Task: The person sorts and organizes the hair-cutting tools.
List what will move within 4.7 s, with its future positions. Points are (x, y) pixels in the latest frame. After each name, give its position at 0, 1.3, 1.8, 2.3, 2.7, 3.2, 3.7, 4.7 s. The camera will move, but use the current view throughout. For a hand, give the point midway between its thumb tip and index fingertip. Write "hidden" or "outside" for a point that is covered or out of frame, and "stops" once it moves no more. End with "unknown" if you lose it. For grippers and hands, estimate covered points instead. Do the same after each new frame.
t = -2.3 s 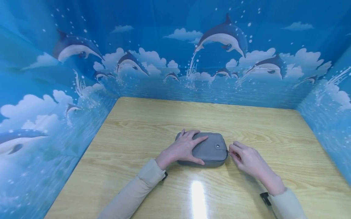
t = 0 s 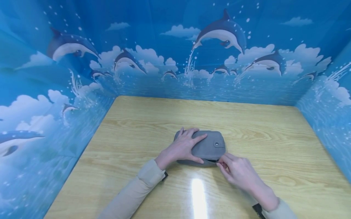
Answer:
left hand: (205, 148) (220, 164) (219, 162) (213, 162) (212, 163) (205, 164) (199, 164) (185, 164)
right hand: (219, 165) (220, 164) (219, 159) stops

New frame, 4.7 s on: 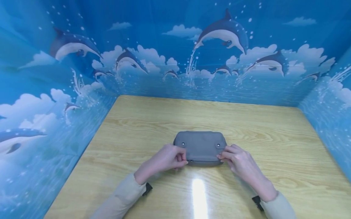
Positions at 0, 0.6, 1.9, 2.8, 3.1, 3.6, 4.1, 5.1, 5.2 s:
left hand: (185, 164) (176, 162) (173, 156) (172, 154) (171, 153) (170, 148) (171, 138) (175, 131) (175, 132)
right hand: (219, 159) (220, 159) (192, 160) (178, 157) (178, 157) (178, 157) (178, 158) stops

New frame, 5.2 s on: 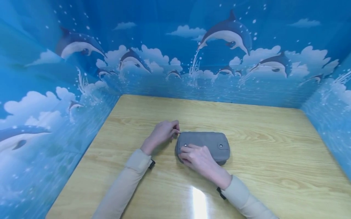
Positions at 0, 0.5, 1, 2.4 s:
left hand: (178, 131) (180, 132) (181, 130) (185, 127)
right hand: (180, 160) (204, 136) (212, 137) (217, 136)

